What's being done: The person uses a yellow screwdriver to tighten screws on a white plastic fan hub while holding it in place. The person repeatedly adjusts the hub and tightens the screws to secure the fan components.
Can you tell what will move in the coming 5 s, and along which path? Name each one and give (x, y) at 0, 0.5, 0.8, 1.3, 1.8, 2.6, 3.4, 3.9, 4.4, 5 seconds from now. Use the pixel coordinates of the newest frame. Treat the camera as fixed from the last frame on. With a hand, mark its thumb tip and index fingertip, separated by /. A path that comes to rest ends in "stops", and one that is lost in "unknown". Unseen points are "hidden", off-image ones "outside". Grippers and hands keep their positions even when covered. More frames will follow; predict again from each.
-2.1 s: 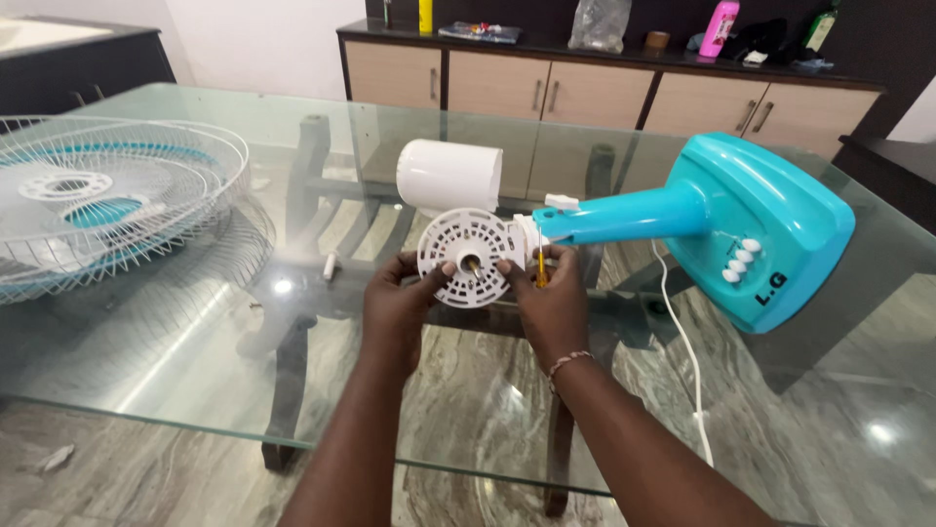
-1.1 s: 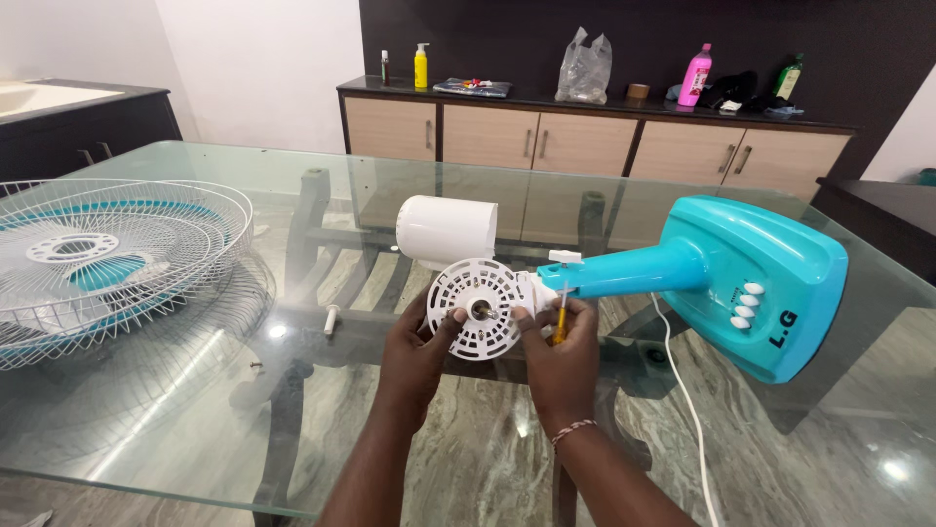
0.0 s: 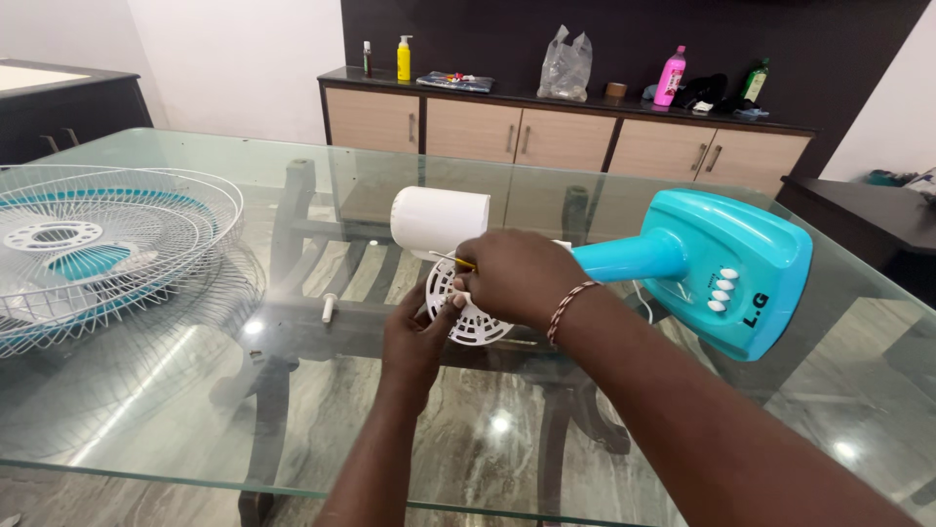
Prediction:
yellow screwdriver: (464, 263) (447, 271) (438, 274) (449, 278) (448, 288) (461, 262) (462, 269) (461, 268) (456, 275) (467, 276)
round white slotted fan hub: (471, 300) (474, 301) (474, 303) (480, 307) (483, 311) (487, 301) stops
teal table fan body: (695, 268) (696, 266) (696, 264) (695, 267) (697, 264) (699, 248) (694, 247) (693, 247) (694, 256) (696, 254)
left hand: (457, 303)/(444, 276) (456, 303)/(448, 279) (457, 309)/(448, 277) (461, 311)/(450, 279) (473, 321)/(454, 296) (464, 309)/(454, 280) (466, 309)/(460, 282) (478, 321)/(467, 286) (476, 321)/(463, 283) (475, 312)/(465, 283)
right hand: (460, 283)/(465, 271) (459, 301)/(460, 286) (452, 303)/(457, 284) (462, 300)/(461, 298) (465, 306)/(468, 296) (466, 290)/(468, 277) (476, 295)/(476, 287) (477, 295)/(477, 293) (474, 295)/(482, 287) (481, 297)/(473, 288)

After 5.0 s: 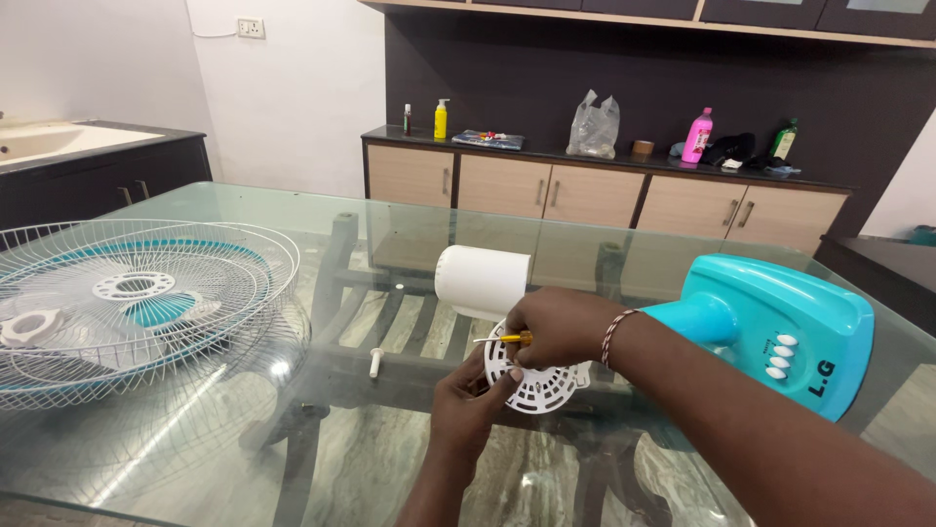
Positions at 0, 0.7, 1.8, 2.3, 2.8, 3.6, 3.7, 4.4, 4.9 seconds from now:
yellow screwdriver: (512, 338) (505, 342) (509, 343) (511, 342) (501, 347) (514, 335) (513, 333) (502, 324) (498, 323)
left hand: (519, 375)/(509, 343) (513, 371)/(510, 348) (509, 374)/(511, 352) stops

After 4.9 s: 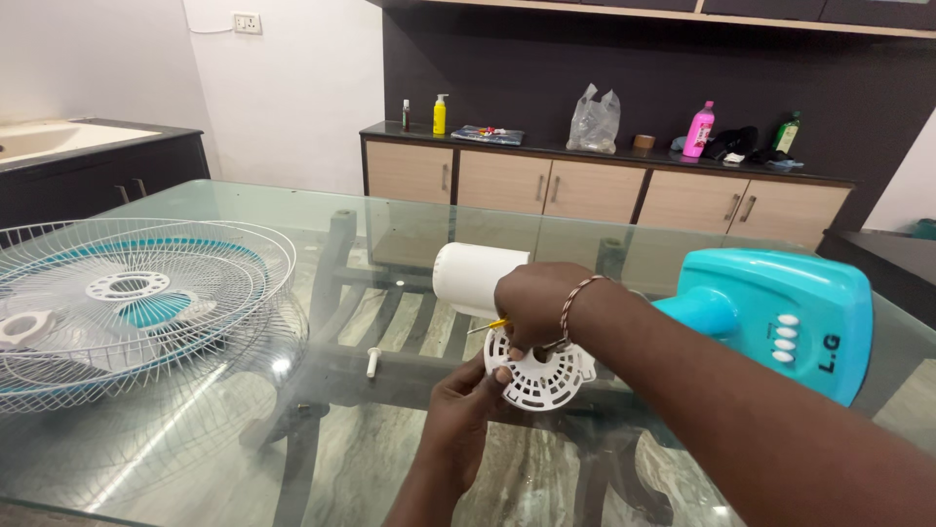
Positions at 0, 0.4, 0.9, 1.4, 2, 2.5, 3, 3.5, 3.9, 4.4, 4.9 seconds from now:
yellow screwdriver: (497, 324) (504, 320) (494, 307) (495, 308) (515, 267) (530, 216) (504, 266) (503, 265) (502, 266) (507, 264) (495, 273)
round white slotted fan hub: (535, 365) (537, 362) (527, 348) (525, 347) (522, 335) (519, 335) (516, 333) stops
teal table fan body: (747, 318) (746, 314) (734, 297) (731, 296) (726, 293) stops
left hand: (506, 369)/(509, 346) (523, 389)/(502, 335) (508, 378)/(499, 340) (505, 380)/(496, 343) (502, 374)/(490, 343) (499, 368)/(492, 342) (495, 368)/(491, 343) (495, 364)/(486, 336) stops
right hand: (522, 356)/(526, 339) (524, 356)/(524, 332) (509, 340)/(510, 325) (508, 342)/(508, 325) (515, 255)/(500, 269) (508, 223)/(498, 246) (491, 289)/(495, 276) (491, 286)/(493, 279) (488, 292)/(499, 275) (487, 297)/(495, 214) (492, 267)/(482, 228)

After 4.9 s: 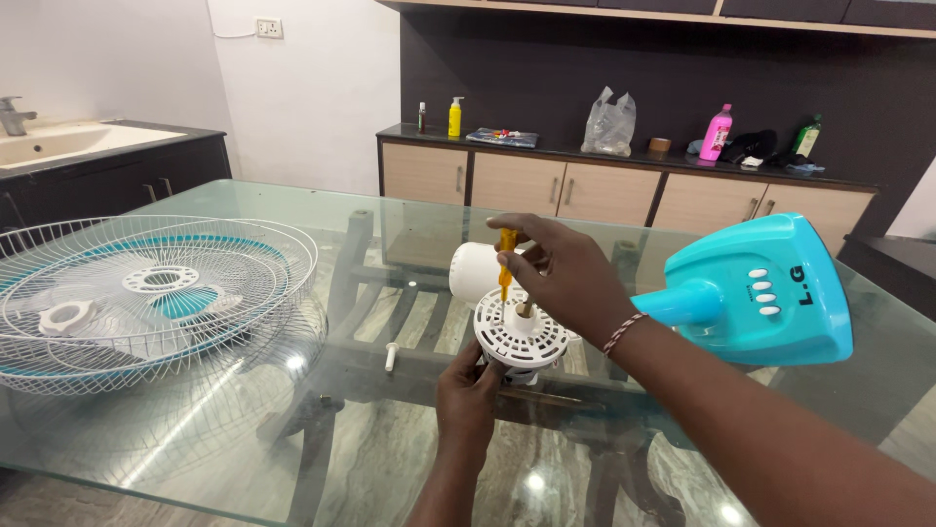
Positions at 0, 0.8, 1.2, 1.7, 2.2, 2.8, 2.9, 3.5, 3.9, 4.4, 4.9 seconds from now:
right hand: (503, 261)/(494, 224) (503, 248)/(490, 217) (510, 241)/(494, 214) (475, 249)/(479, 230) (486, 246)/(498, 222) (506, 244)/(494, 217) (494, 250)/(490, 223) (496, 247)/(495, 222) (493, 251)/(495, 225) (511, 235)/(498, 221) (506, 245)/(495, 218)

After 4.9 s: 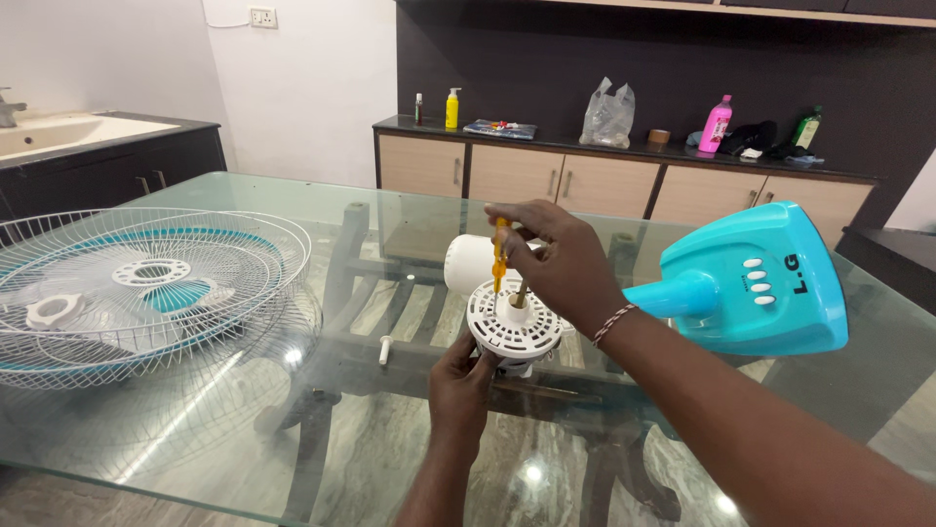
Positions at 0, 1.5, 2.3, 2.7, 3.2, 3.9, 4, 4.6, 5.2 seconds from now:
yellow screwdriver: (499, 259) (504, 259) (506, 265) (526, 281) (590, 353) (574, 334) (570, 334) (565, 339) (560, 339)
round white slotted fan hub: (515, 318) (513, 316) (511, 317) (510, 318) (513, 316) (511, 330) (510, 337) (504, 343) (499, 346)
teal table fan body: (725, 284) (725, 285) (725, 287) (731, 294) (737, 298) (748, 322) (753, 332) stops
left hand: (497, 345)/(487, 321) (495, 346)/(484, 321) (492, 345)/(482, 319) (491, 345)/(482, 319) (488, 348)/(477, 323) (489, 359)/(476, 328) (487, 367)/(477, 336) (449, 397)/(451, 369) (349, 390)/(352, 394)
right hand: (498, 235)/(487, 208) (500, 244)/(494, 218) (489, 243)/(510, 231) (499, 296)/(504, 276) (574, 372)/(564, 342) (543, 379)/(559, 322) (541, 381)/(553, 326) (536, 385)/(548, 329) (531, 386)/(544, 332)

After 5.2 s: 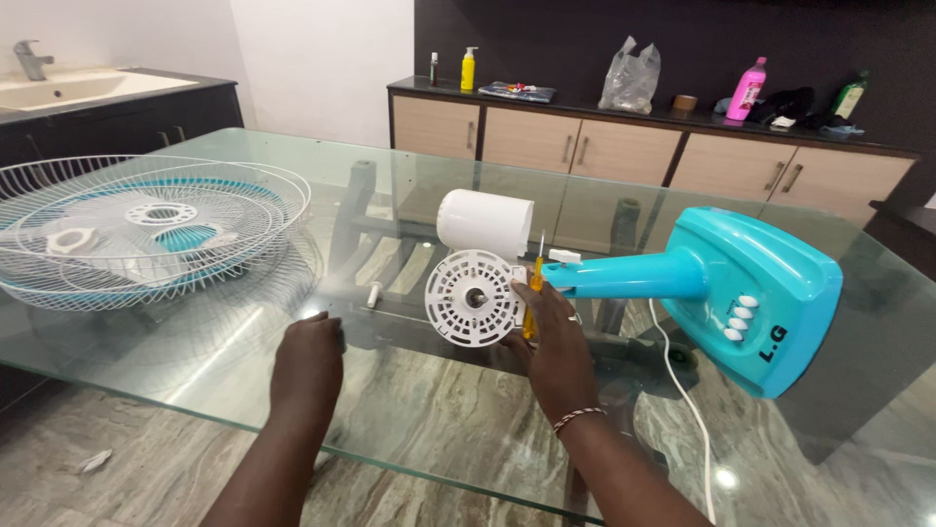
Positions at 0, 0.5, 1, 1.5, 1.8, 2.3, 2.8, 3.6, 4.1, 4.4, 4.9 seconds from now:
yellow screwdriver: (534, 293) (528, 296) (526, 294) (526, 293) (525, 295) (526, 293) (525, 293) (524, 281) stops
left hand: (333, 335)/(337, 340) (329, 344)/(340, 333) (337, 345)/(337, 343) (343, 341)/(326, 353) (393, 360)/(379, 358) (499, 364)/(505, 336) (501, 320)/(490, 313) (494, 323)/(486, 314) (494, 324)/(482, 314) (486, 323)/(480, 310) (482, 323)/(479, 307)

